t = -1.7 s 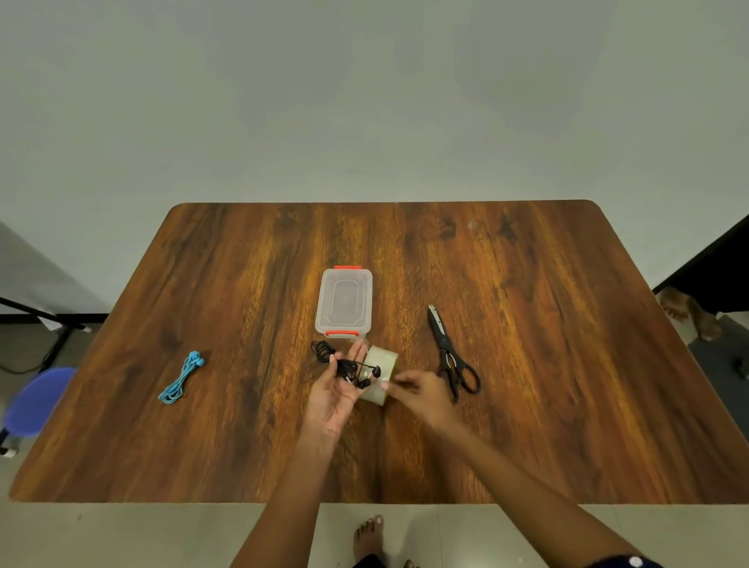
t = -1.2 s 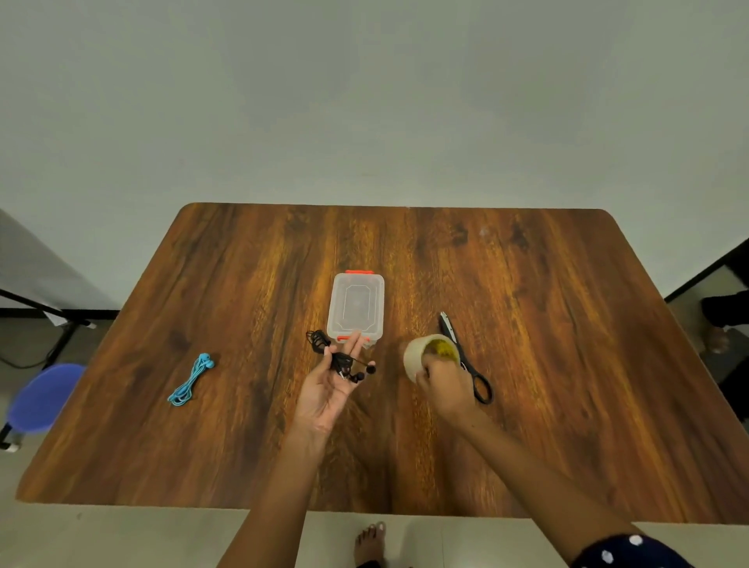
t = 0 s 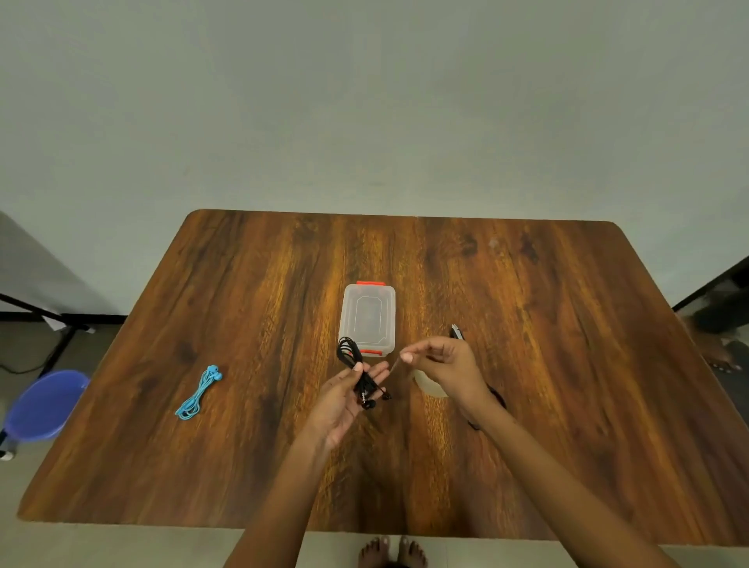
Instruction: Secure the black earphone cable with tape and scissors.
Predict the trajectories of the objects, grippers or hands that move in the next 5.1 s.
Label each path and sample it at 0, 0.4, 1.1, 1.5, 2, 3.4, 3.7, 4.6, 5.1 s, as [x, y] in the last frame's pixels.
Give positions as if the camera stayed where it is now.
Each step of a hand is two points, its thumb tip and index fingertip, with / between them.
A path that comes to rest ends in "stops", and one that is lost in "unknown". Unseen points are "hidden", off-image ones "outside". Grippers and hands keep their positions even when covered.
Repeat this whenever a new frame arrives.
black earphones: [360, 375] [372, 373] [381, 386] [383, 383] [383, 382] [396, 380] [395, 372] [402, 379] [398, 382]
left hand: [364, 365]/[375, 366] [374, 369]/[385, 366] [377, 375]/[395, 377] [384, 376]/[400, 379] [378, 375]/[395, 372] [392, 369]/[395, 343] [391, 371]/[384, 363] [394, 375]/[394, 364] [393, 375]/[396, 371]
right hand: [405, 359]/[404, 353] [385, 370]/[388, 362] [382, 381]/[391, 377] [386, 378]/[395, 373] [386, 373]/[395, 370] [398, 381]/[394, 374] [399, 374]/[400, 366] stops

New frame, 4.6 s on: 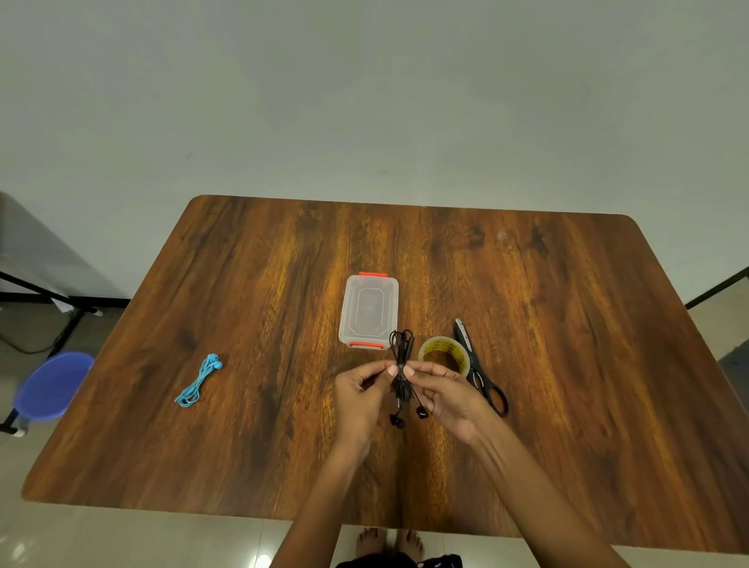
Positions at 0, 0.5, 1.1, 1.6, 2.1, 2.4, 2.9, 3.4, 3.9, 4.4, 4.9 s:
black earphones: [401, 375] [397, 377] [391, 372] [390, 369] [388, 364] [394, 366] [401, 364] [394, 364] [392, 375] [383, 375] [373, 376]
left hand: [394, 370]/[394, 359] [393, 371]/[396, 366] [388, 366]/[395, 357] [387, 361]/[392, 353] [385, 359]/[391, 352] [390, 359]/[398, 351] [396, 359]/[406, 353] [391, 365]/[397, 358] [394, 373]/[394, 367] [382, 365]/[393, 369] [371, 364]/[382, 370]
right hand: [404, 374]/[402, 363] [401, 373]/[399, 364] [397, 375]/[396, 366] [396, 364]/[405, 355] [394, 362]/[392, 358] [398, 368]/[395, 362] [402, 371]/[394, 366] [398, 368]/[399, 363] [399, 377]/[394, 371] [399, 370]/[394, 365] [406, 368]/[401, 366]

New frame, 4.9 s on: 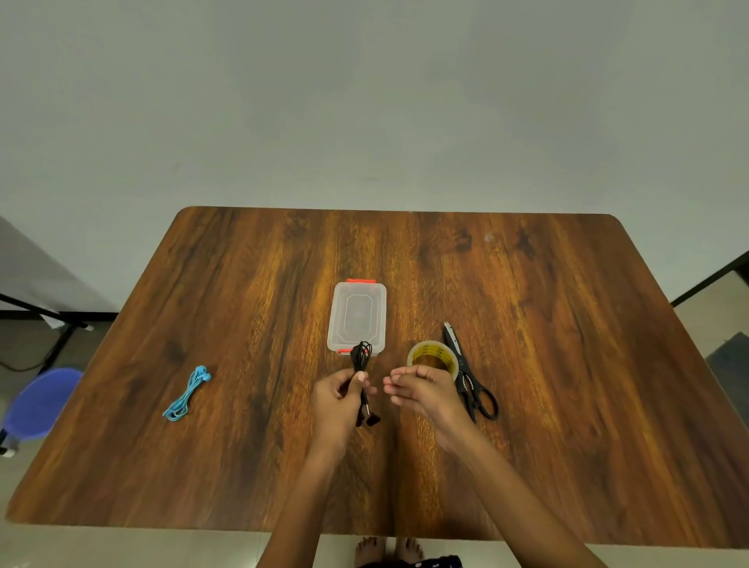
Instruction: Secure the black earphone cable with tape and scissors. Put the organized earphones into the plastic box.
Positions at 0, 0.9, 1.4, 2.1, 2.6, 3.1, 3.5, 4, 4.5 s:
black earphones: [362, 384] [378, 385] [382, 387] [326, 363] [239, 339] [252, 342] stops
clear plastic box with red latches: [357, 320] [357, 320] [357, 320] [357, 320] [357, 320] [357, 320] [358, 320] [331, 403] [320, 420]
clear plastic lid: [357, 315] [357, 315] [357, 315] [357, 315] [357, 315] [357, 315] [358, 316] [332, 401] [319, 418]
left hand: [359, 372]/[370, 378] [359, 363]/[381, 374] [379, 385]/[380, 378] [298, 371]/[306, 368] [214, 367]/[224, 367] [222, 367]/[232, 367] [266, 375]/[276, 375] [280, 391]/[267, 376] [269, 416]/[269, 415]
right hand: [394, 375]/[389, 373] [378, 380]/[383, 377] [383, 382]/[379, 378] [323, 359]/[332, 359] [238, 338]/[244, 340] [271, 330]/[274, 330] [333, 354]/[337, 332] [376, 433]/[362, 419] [362, 420]/[369, 413]

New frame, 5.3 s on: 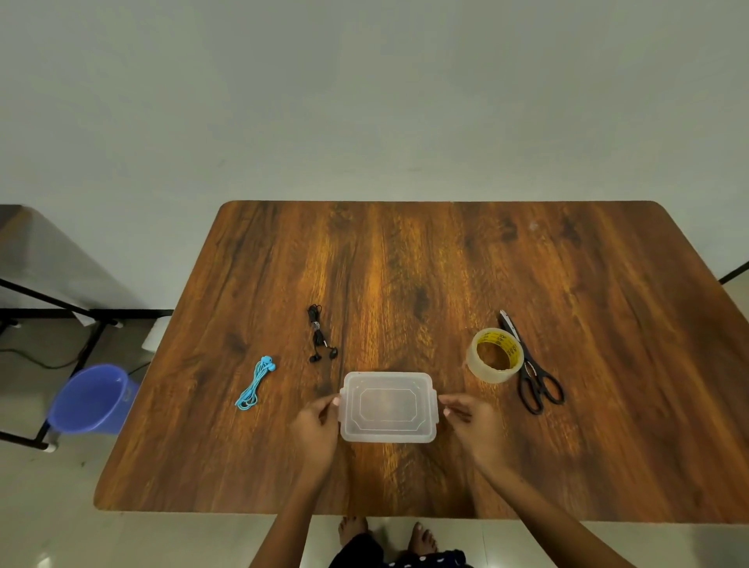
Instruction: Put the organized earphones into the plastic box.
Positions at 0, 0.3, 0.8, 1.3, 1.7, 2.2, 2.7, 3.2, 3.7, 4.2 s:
blue earphones: [255, 383] [255, 383] [255, 383] [255, 383] [255, 383] [255, 383] [255, 383] [261, 373] [366, 356] [406, 399]
clear plastic box with red latches: [389, 409] [389, 406] [389, 406] [389, 406] [391, 406] [394, 385] stops
clear plastic lid: [389, 406] [391, 405] [395, 331] stops
left hand: [334, 398]/[339, 396] [341, 395]/[351, 402] [325, 317]/[349, 322] [366, 342]/[364, 328] [383, 437]/[365, 369] [388, 410]/[367, 351] [333, 374]/[328, 354] [262, 381]/[252, 374] [359, 364]/[361, 355] [395, 396]/[397, 392]
right hand: [446, 412]/[439, 397] [443, 423]/[434, 400] [440, 331]/[441, 330] [425, 341]/[433, 326] [423, 403]/[417, 379] [431, 393]/[425, 367] [375, 377]/[366, 361] [335, 386]/[325, 378] [408, 363]/[398, 352] [429, 382]/[420, 373]

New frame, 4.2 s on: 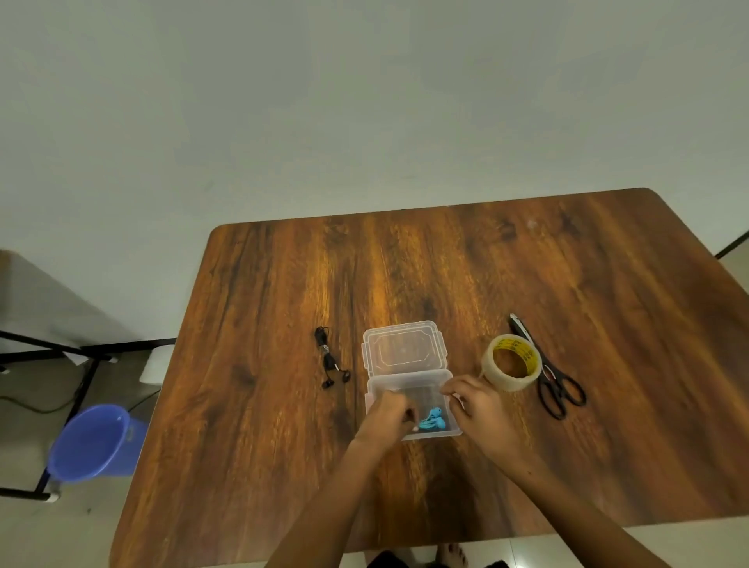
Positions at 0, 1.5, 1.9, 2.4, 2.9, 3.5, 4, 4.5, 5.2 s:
black earphones: [328, 357] [424, 407] [413, 404] [413, 404] [413, 404] [413, 404] [413, 404] [413, 404] [417, 394]
clear plastic lid: [404, 348] [404, 348] [404, 348] [404, 343] [415, 378] [413, 405] [414, 406] [414, 406] [410, 399]
left hand: [416, 419]/[417, 413] [407, 404]/[413, 396] [399, 380]/[400, 374] [365, 358]/[371, 343] [374, 383]/[370, 377] [377, 414]/[368, 407] [375, 411]/[362, 405] [371, 413]/[371, 411] [404, 412]/[410, 389]
right hand: [451, 402]/[440, 393] [462, 391]/[451, 383] [456, 385]/[446, 378] [445, 358]/[440, 342] [460, 365]/[456, 360] [449, 402]/[457, 393] [451, 400]/[462, 394] [452, 399]/[459, 396] [454, 388]/[447, 385]

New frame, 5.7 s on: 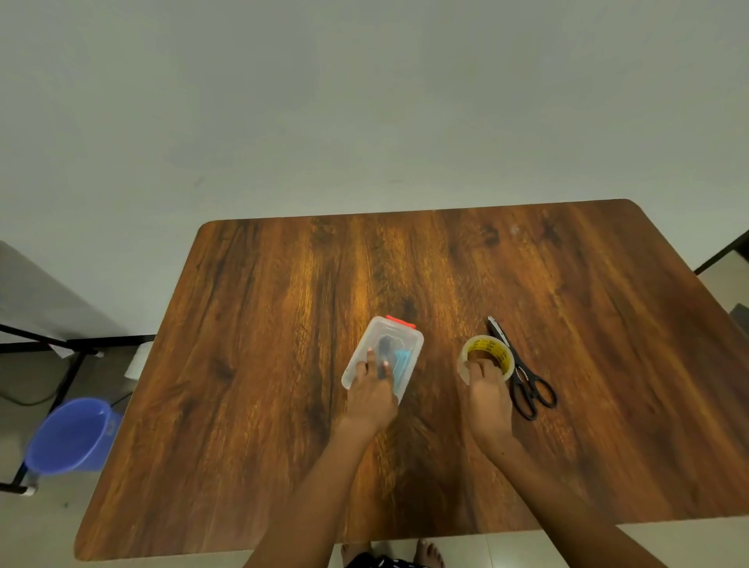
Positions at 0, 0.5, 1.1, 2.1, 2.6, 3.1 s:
black earphones: [384, 354] [370, 338] stops
blue earphones: [400, 365] [388, 340] stops
black scissors: [521, 369] [521, 369] [521, 369] [483, 346] stops
roll of clear tape: [486, 360] [446, 340] [441, 335] stops
clear plastic box with red latches: [383, 362] [374, 346] stops
clear plastic lid: [383, 358] [374, 342] stops
left hand: [392, 385]/[385, 352] [394, 365]/[375, 336] [395, 360]/[377, 333] [399, 369]/[376, 332] [399, 365]/[377, 330] [400, 368]/[379, 339]
right hand: [469, 389]/[468, 364] [446, 367]/[435, 349] [451, 362]/[440, 341] [472, 376]/[496, 354] [475, 375]/[499, 354] [474, 373]/[501, 351]

